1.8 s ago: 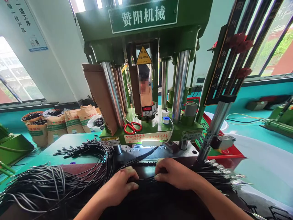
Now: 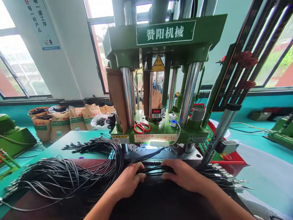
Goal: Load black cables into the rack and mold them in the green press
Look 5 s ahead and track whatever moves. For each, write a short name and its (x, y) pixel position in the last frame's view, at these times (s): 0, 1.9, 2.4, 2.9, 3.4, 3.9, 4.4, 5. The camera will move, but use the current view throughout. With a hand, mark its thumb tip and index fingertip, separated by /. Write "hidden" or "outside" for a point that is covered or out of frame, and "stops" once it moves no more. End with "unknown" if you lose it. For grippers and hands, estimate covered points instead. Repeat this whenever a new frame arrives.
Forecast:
bunch of black cables with metal terminals: (153, 171) hidden (184, 208) (194, 211) (198, 211) (189, 207) (189, 207) (187, 198)
long dark metal rack bar: hidden hidden (182, 166) (209, 192) (203, 185) (200, 187) (197, 186) (200, 192)
right hand: (164, 173)/(162, 169) (166, 163)/(166, 160) (198, 176)/(188, 170) (225, 219)/(213, 201) (219, 195)/(202, 188) (213, 196)/(198, 189) (210, 201)/(198, 190) (214, 203)/(200, 196)

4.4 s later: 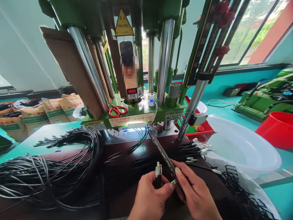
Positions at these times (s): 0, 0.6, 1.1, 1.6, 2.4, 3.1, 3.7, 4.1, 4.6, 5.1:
bunch of black cables with metal terminals: (158, 177) (157, 171) (158, 172) (157, 172) (154, 169) (154, 175) (154, 175) (148, 172) (153, 177) (154, 179)
long dark metal rack bar: (167, 159) (169, 163) (167, 166) (167, 166) (172, 166) (170, 168) (168, 169) (169, 169) (169, 170) (166, 172)
left hand: (179, 181)/(169, 187) (169, 182)/(163, 176) (173, 183)/(166, 173) (172, 183)/(164, 173) (164, 173)/(160, 172) (168, 175)/(164, 183) (169, 176)/(164, 182) (157, 165)/(157, 170) (161, 172)/(159, 179) (160, 173)/(158, 178)
right hand: (175, 169)/(168, 162) (179, 170)/(170, 165) (176, 172)/(167, 168) (176, 174)/(166, 168) (181, 173)/(173, 169) (178, 174)/(171, 170) (176, 177)/(167, 172) (178, 174)/(170, 170) (178, 175)/(170, 171) (174, 178)/(165, 174)

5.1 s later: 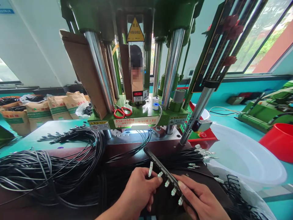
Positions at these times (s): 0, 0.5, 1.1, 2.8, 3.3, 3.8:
bunch of black cables with metal terminals: (156, 182) (155, 183) (156, 184) (152, 186) (151, 190) (150, 179)
long dark metal rack bar: (168, 176) (170, 175) (169, 176) hidden (164, 178) (164, 167)
left hand: (162, 177)/(160, 182) (158, 172)/(156, 174) (158, 171)/(155, 177) (152, 169)/(150, 173) (152, 170)/(149, 173) (143, 161)/(144, 161)

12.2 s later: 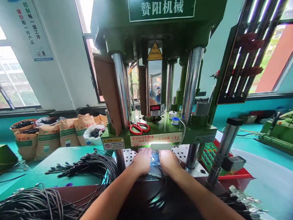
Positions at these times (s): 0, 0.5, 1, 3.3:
right hand: (155, 152)/(156, 150) (149, 152)/(150, 149) (159, 151)/(159, 150) (158, 154)/(159, 151)

